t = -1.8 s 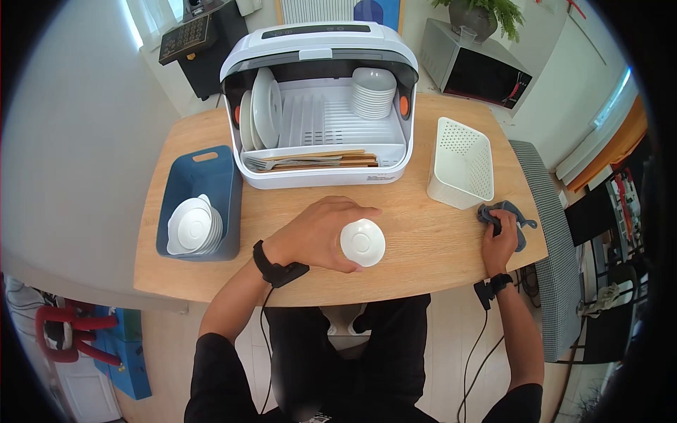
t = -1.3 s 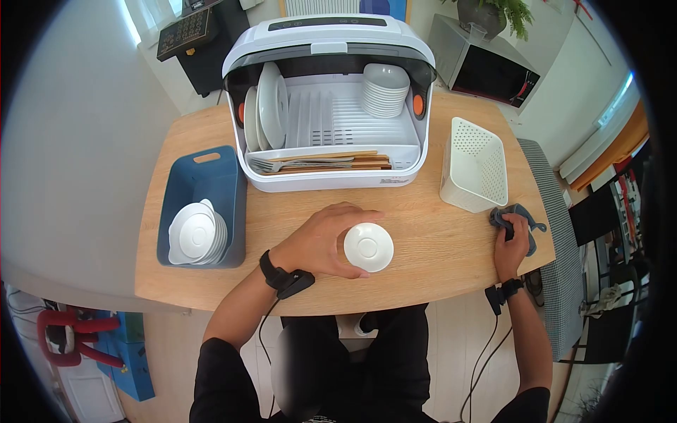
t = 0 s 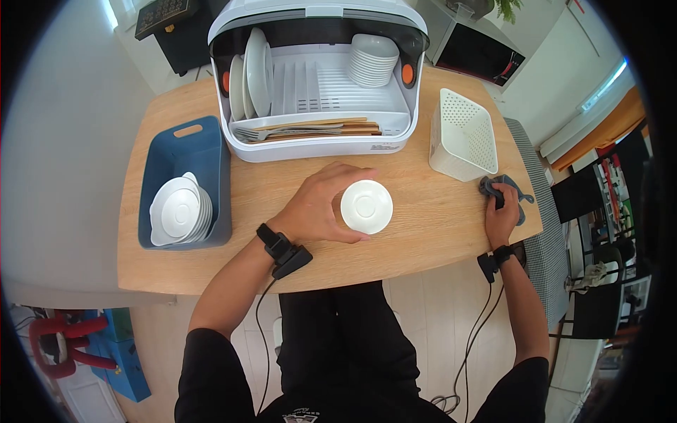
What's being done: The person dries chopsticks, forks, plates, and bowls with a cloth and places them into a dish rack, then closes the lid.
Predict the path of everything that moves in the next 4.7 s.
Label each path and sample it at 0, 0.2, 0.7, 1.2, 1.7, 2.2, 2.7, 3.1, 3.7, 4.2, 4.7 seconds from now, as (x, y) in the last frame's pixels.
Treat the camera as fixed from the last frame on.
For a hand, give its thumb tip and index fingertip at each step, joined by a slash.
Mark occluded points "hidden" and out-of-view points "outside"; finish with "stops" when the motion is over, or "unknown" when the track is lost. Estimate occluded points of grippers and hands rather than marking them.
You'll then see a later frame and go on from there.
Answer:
small white saucer: (366, 206) (366, 203) (367, 200) (366, 201) (357, 178) (353, 167) (358, 175) (360, 184) (354, 204) (356, 197) (355, 181)
dark gray cloth: (505, 194) (505, 194) (505, 194) (505, 194) (505, 194) (502, 195) (467, 197) (392, 185) (389, 187) (395, 189) (383, 210)
left hand: (363, 235)/(378, 174) (363, 233)/(379, 170) (364, 229)/(375, 166) (364, 229)/(370, 165) (340, 164)/(363, 168) (326, 147)/(365, 153) (332, 151)/(368, 162) (342, 179)/(372, 183) (343, 216)/(368, 190) (348, 218)/(367, 176) (352, 198)/(360, 167)
right hand: (494, 197)/(495, 187) (494, 197)/(496, 187) (494, 197)/(496, 187) (494, 197)/(497, 186) (493, 198)/(498, 187) (496, 197)/(501, 180) (476, 209)/(469, 193) (396, 206)/(387, 192) (404, 197)/(380, 182) (401, 201)/(381, 182) (390, 224)/(372, 215)

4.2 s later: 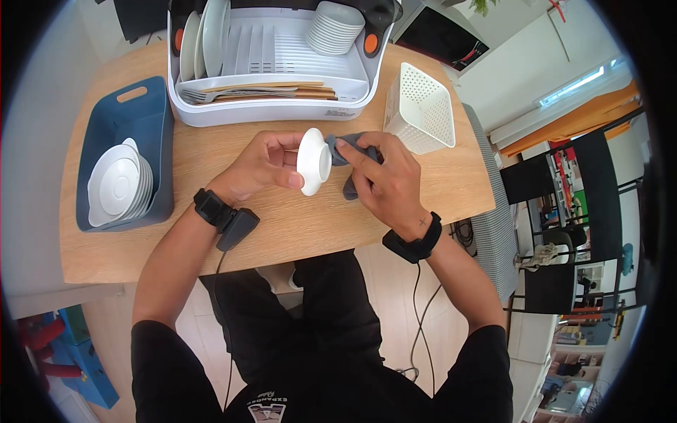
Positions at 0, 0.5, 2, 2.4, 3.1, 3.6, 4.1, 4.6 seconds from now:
small white saucer: (313, 162) (302, 147) (311, 178) (316, 167) (321, 136) (311, 135) (332, 127) (336, 126)
dark gray cloth: (354, 155) (340, 178) (348, 169) (345, 181) (478, 177) (466, 181) stops
left hand: (306, 183)/(324, 141) (309, 162)/(316, 132) (315, 188)/(330, 157) (316, 187)/(328, 148) (317, 170)/(317, 108) (309, 174)/(306, 112) (310, 156)/(313, 117) (298, 114)/(301, 125)
right hand: (361, 168)/(341, 145) (348, 192)/(330, 181) (360, 180)/(338, 171) (357, 192)/(341, 187) (495, 182)/(504, 158) (463, 188)/(461, 172) stops

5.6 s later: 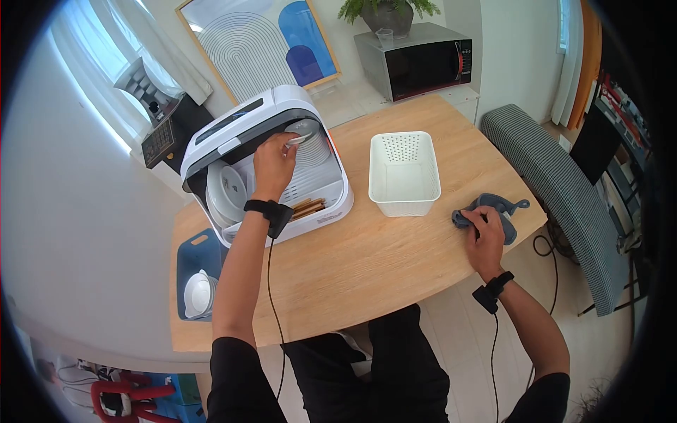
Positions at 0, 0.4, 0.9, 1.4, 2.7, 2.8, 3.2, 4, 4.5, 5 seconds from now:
small white saucer: (200, 296) (200, 296) (200, 296) (200, 296) (200, 296) (200, 296) (197, 295) (237, 265) (298, 251) (307, 251)
left hand: (296, 147)/(296, 136) (296, 143)/(299, 136) (301, 145)/(304, 138) (312, 153)/(304, 134) (210, 301)/(204, 295) (210, 302)/(203, 295) (204, 304)/(199, 296) (215, 253)/(233, 248) (278, 226)/(312, 236) (285, 232)/(318, 243)

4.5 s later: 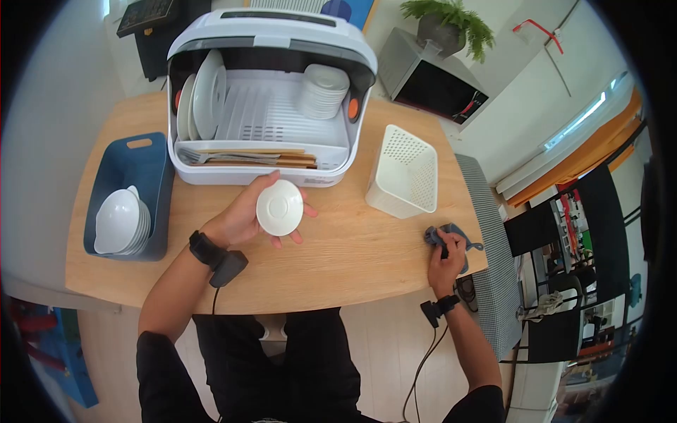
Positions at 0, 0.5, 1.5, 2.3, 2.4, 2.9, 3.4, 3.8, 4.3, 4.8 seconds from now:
small white saucer: (279, 207) (286, 211) (307, 225) (308, 236) (308, 233) (311, 229) (311, 231) (310, 230) (296, 220) (300, 226)
dark gray cloth: (450, 241) (451, 242) (334, 221) (340, 230) (344, 228) (331, 250) (361, 224) (346, 236) (333, 235) (341, 228)
left hand: (273, 168)/(307, 197) (272, 178)/(306, 206) (291, 201)/(319, 211) (297, 221)/(322, 218) (296, 219)/(321, 216) (299, 223)/(319, 211) (299, 226)/(322, 210) (298, 219)/(315, 210) (290, 204)/(307, 206) (287, 211)/(309, 208)
right hand: (440, 247)/(440, 232) (440, 247)/(439, 231) (332, 236)/(307, 215) (334, 242)/(313, 232) (338, 238)/(320, 228) (323, 260)/(307, 257) (355, 224)/(343, 217) (341, 239)/(325, 232) (329, 244)/(311, 239) (335, 231)/(320, 224)

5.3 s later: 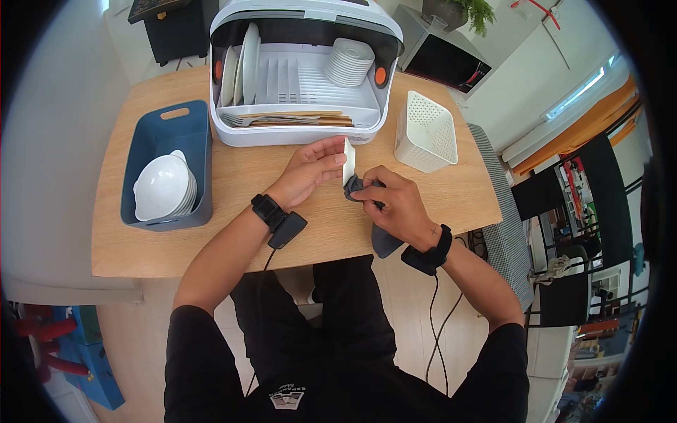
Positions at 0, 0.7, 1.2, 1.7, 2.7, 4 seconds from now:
small white saucer: (349, 162) (353, 179) (336, 160) stops
dark gray cloth: (373, 204) (385, 183) (479, 190) stops
left hand: (341, 156)/(347, 140) (347, 166)/(361, 156) (322, 136)/(350, 146) (322, 135)/(350, 147) (327, 141)/(347, 151) (325, 140)/(345, 149)
right hand: (370, 201)/(359, 197) (387, 173)/(378, 165) (489, 185)/(484, 180) (469, 195)/(474, 183) stops

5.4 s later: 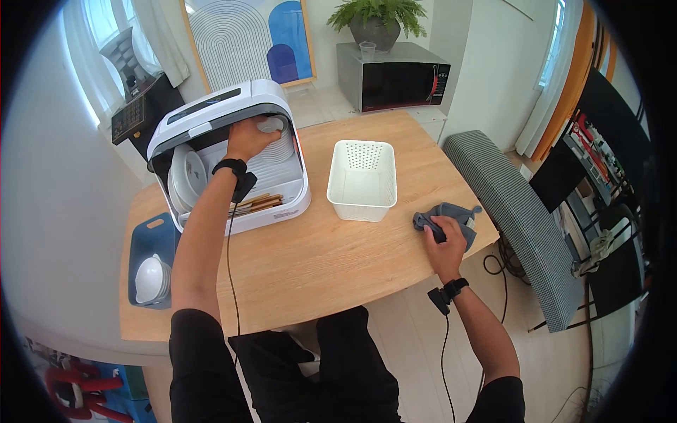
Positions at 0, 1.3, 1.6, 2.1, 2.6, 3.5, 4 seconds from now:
white bowl with handles: (149, 278) (149, 278) (149, 278) (149, 278) (149, 279) (148, 286) (198, 284)
left hand: (278, 134)/(265, 120) (202, 256)/(195, 235) (164, 283)/(155, 268) (129, 294)/(131, 287) (137, 306)/(137, 303) (131, 301)/(133, 293) (178, 313)/(181, 303)

